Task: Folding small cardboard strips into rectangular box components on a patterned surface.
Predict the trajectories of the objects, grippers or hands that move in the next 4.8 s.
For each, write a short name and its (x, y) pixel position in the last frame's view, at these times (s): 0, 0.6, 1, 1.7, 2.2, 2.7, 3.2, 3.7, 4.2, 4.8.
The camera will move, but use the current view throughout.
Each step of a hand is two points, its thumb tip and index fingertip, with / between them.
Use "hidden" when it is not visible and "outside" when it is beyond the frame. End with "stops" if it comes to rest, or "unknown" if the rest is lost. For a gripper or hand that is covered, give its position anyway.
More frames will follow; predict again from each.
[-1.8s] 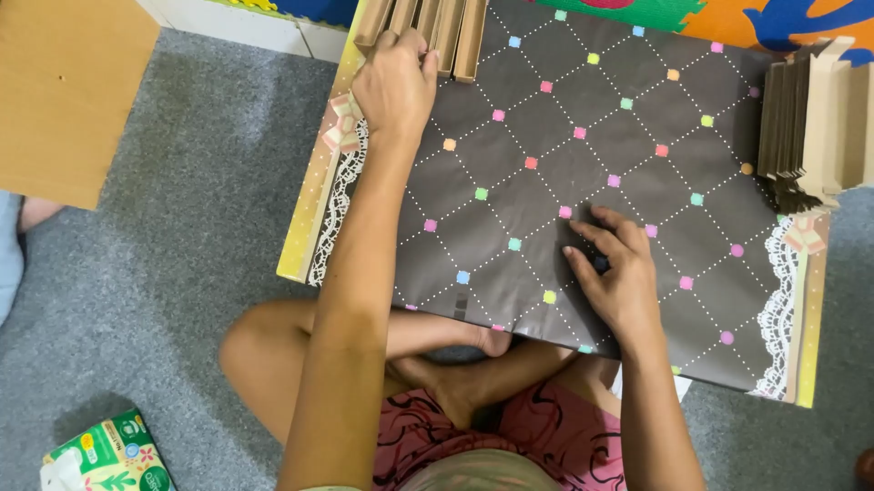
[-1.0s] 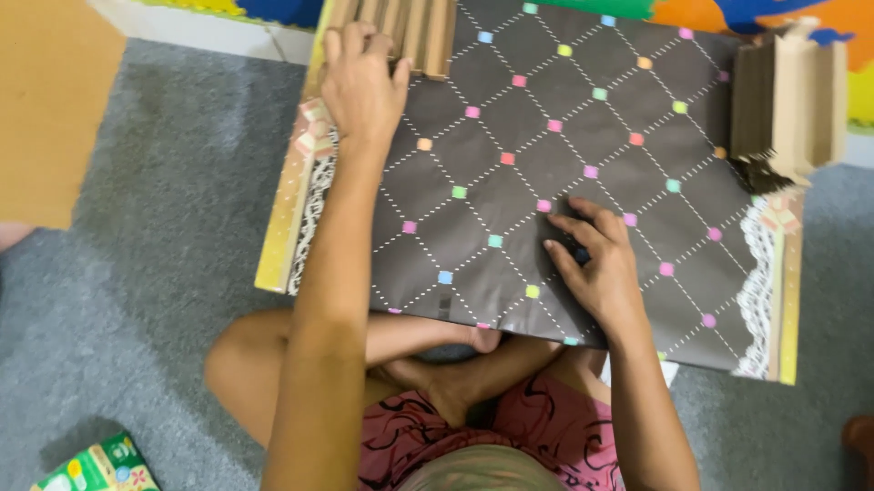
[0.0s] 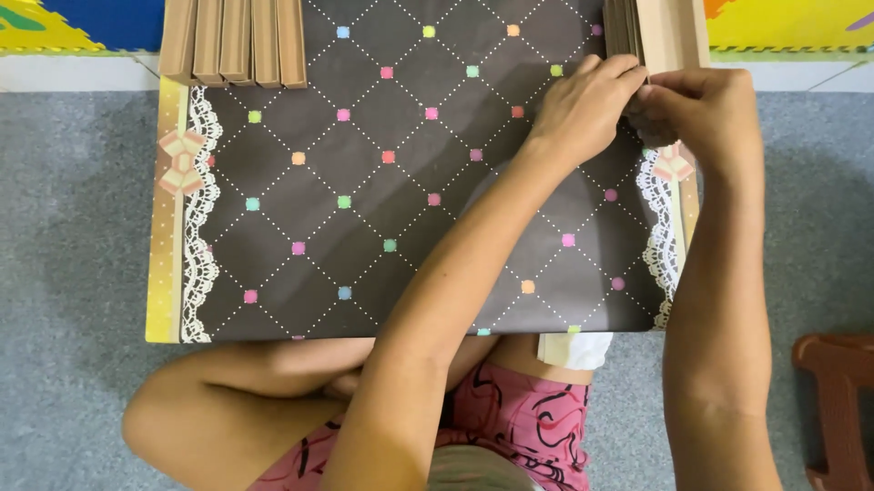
flat brown die-cut cardboard box blank: (672, 34) (661, 50) (630, 58) (425, 257) (431, 255) (434, 254) (432, 256) (428, 254) (424, 243) (424, 245)
left hand: (603, 98)/(630, 90) (595, 100)/(620, 91) (508, 86)/(494, 26) (410, 276)/(413, 264) (421, 294)/(431, 243) (437, 286)/(423, 231) (452, 297)/(424, 231) (452, 302)/(444, 251) (439, 264)/(428, 221) (451, 309)/(423, 217)
right hand: (640, 94)/(636, 90) (699, 76)/(684, 63) (704, 112)/(686, 104) (481, 276)/(477, 281) (454, 277)/(455, 255) (444, 272)/(473, 220) (464, 285)/(463, 239) (460, 290)/(456, 245) (445, 250)/(436, 210) (459, 287)/(474, 233)

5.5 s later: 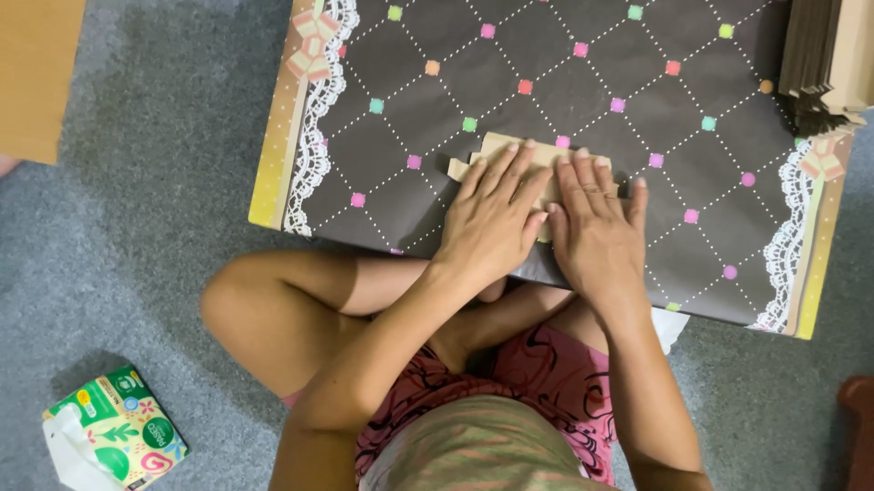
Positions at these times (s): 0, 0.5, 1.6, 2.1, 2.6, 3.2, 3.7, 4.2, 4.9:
left hand: (542, 219)/(545, 171) (537, 261)/(545, 174) (538, 236)/(543, 208) (529, 222)/(533, 202) (527, 204)/(548, 138) (525, 212)/(535, 177) (536, 230)/(547, 183) stops
right hand: (552, 208)/(563, 157) (548, 251)/(554, 209) (552, 220)/(547, 204) (560, 220)/(572, 205) (570, 208)/(591, 145) (559, 216)/(546, 178) (547, 220)/(559, 175) (548, 214)/(565, 171) (562, 227)/(585, 182)

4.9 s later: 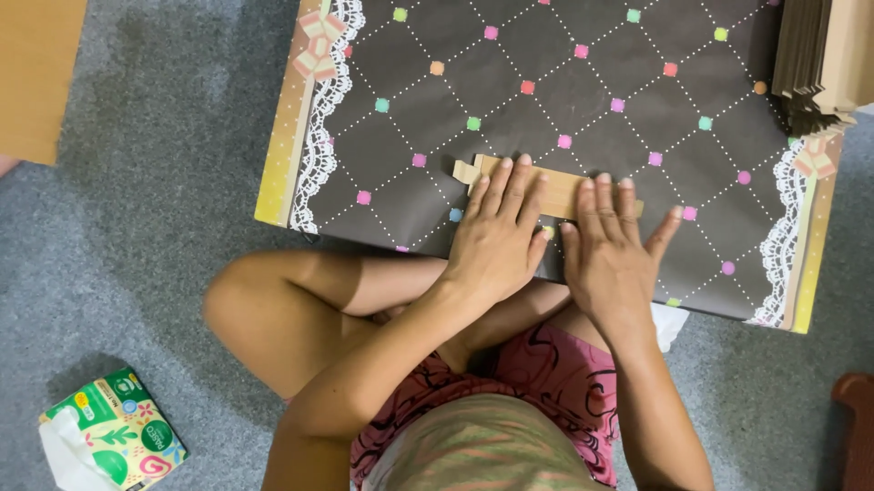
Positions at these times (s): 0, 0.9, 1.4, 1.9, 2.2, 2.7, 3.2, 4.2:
left hand: (543, 233)/(544, 179) (548, 233)/(551, 177) (518, 234)/(535, 190) (491, 227)/(493, 190) (463, 216)/(468, 194) (536, 208)/(540, 198) (525, 210)/(533, 197) (535, 243)/(516, 235)
right hand: (564, 226)/(586, 181) (566, 229)/(609, 184) (557, 226)/(556, 192) (565, 220)/(564, 203) (573, 223)/(567, 204) (541, 227)/(543, 187) (595, 225)/(603, 200) (582, 169)/(581, 160)

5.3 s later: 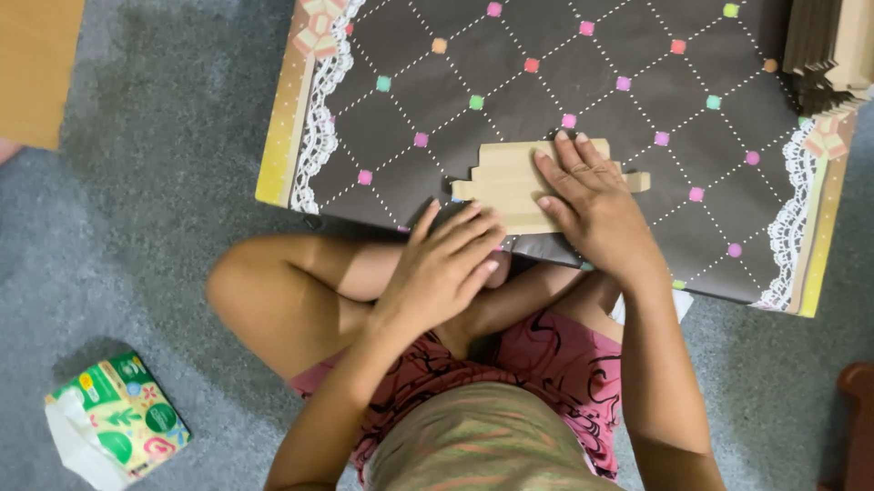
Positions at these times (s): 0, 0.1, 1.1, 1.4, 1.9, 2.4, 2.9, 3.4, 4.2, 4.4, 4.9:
flat brown die-cut cardboard box blank: (546, 185) (550, 186) (575, 205) (571, 191) (572, 187) (572, 184) (573, 183) (571, 183) (575, 182) (574, 183) (573, 190)
left hand: (497, 266)/(506, 235) (477, 254)/(495, 231) (490, 234)/(514, 227) (514, 255)/(524, 240) (531, 247)/(527, 243) (530, 241)/(531, 243) (534, 238)/(530, 241) (534, 242)/(544, 238) (522, 242)/(537, 216) (525, 250)/(538, 219) (571, 141)/(572, 101)
right hand: (540, 201)/(535, 156) (549, 202)/(539, 165) (560, 266)/(548, 262) (551, 273)/(562, 253) (555, 264)/(557, 260) (541, 273)/(551, 256) (540, 251)/(560, 261) (550, 252)/(556, 235) (546, 253)/(568, 215) (532, 259)/(559, 215) (616, 153)/(641, 132)

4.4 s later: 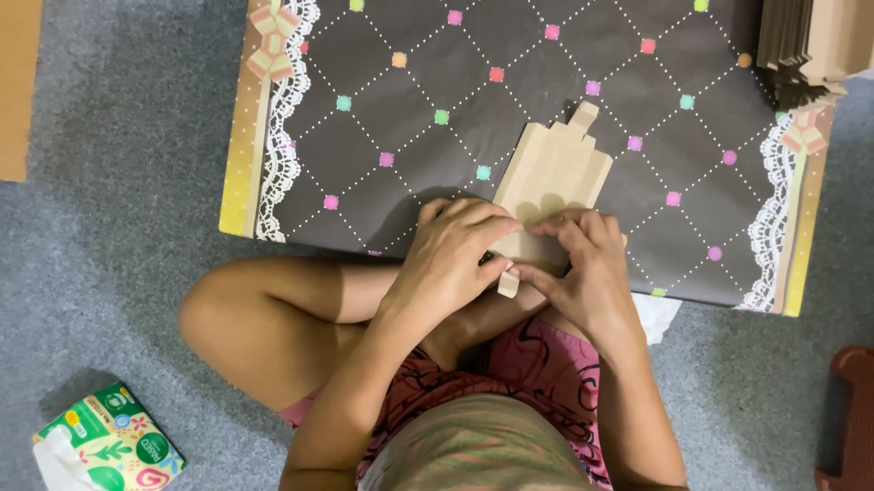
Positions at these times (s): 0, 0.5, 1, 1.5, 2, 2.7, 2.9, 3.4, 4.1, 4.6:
flat brown die-cut cardboard box blank: (549, 195) (549, 200) (552, 203) (547, 201) (547, 204) (548, 207) (549, 206) (548, 205) (542, 197) (530, 186)
left hand: (504, 265)/(514, 233) (544, 150)/(543, 109) (544, 159)/(546, 158) (548, 135)/(565, 105) (553, 136)/(574, 133) (552, 166)/(560, 165) (546, 175)/(567, 158) (568, 189)/(572, 152) (543, 270)/(538, 232) (498, 221)/(490, 204)
right hand: (511, 274)/(535, 228) (590, 161)/(614, 139) (582, 165)/(591, 156) (590, 152)/(588, 151) (590, 151)/(600, 130) (590, 150)/(589, 146) (596, 161)/(578, 153) (590, 177)/(577, 143) (552, 162)/(584, 118) (615, 178)/(626, 143)

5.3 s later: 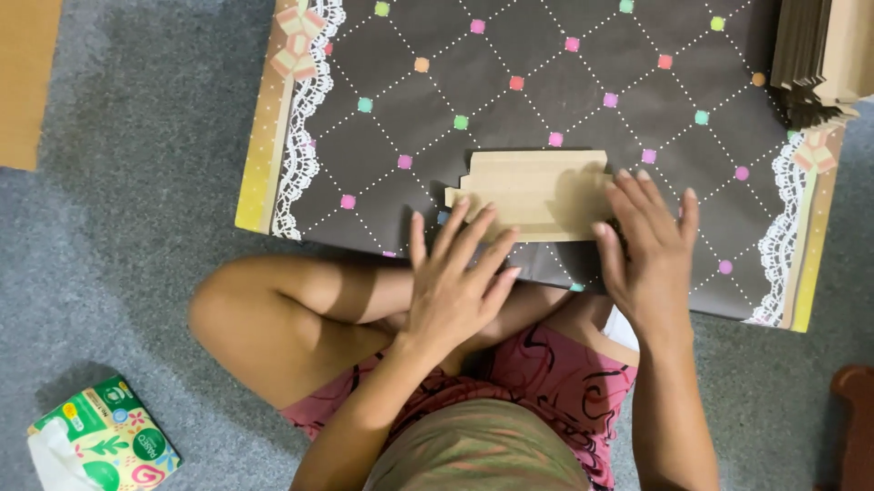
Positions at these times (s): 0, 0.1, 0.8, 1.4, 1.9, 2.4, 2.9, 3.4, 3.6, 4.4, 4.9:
left hand: (519, 266)/(515, 233) (494, 262)/(501, 237) (492, 214)/(506, 197) (544, 263)/(538, 211) (524, 203)/(525, 205) (521, 194)/(531, 180) (523, 227)/(529, 187) (527, 236)/(535, 189) (528, 238)/(542, 191) (533, 236)/(539, 190) (482, 251)/(499, 214)
right hand: (596, 220)/(605, 185) (579, 249)/(603, 214) (563, 213)/(561, 206) (555, 224)/(550, 205) (562, 204)/(563, 197) (560, 207)/(561, 184) (557, 218)/(552, 179) (543, 228)/(565, 182) (552, 228)/(574, 182) (560, 223)/(574, 180) (526, 231)/(535, 181)

